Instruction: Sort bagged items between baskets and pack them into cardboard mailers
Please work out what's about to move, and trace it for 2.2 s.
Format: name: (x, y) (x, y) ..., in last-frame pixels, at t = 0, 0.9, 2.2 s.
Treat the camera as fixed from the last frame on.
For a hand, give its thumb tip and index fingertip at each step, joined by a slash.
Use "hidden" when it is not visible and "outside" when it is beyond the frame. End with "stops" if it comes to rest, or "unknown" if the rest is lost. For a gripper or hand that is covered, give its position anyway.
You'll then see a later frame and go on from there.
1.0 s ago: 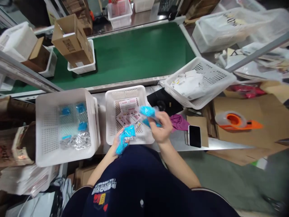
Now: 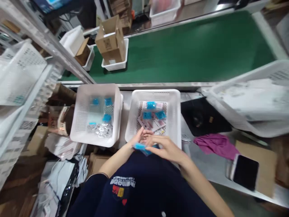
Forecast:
bunch of bagged blue items: (142, 148) (151, 121) (151, 121)
bunch of silvery bagged parts: (103, 130) (90, 122) (143, 153)
right hand: (145, 146)/(146, 147) (155, 140)/(155, 132) (144, 139)/(142, 134)

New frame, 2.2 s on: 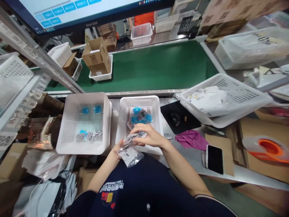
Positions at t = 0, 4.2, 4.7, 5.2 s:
bunch of silvery bagged parts: (131, 151) (145, 131) stops
right hand: (132, 139)/(130, 135) (158, 137)/(161, 133) (159, 138)/(160, 134) (160, 140)/(161, 135)

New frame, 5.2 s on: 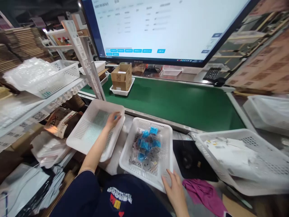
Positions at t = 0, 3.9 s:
left hand: (121, 117)/(121, 113) (132, 168)/(140, 161)
right hand: (164, 175)/(165, 170) (184, 161)/(190, 156)

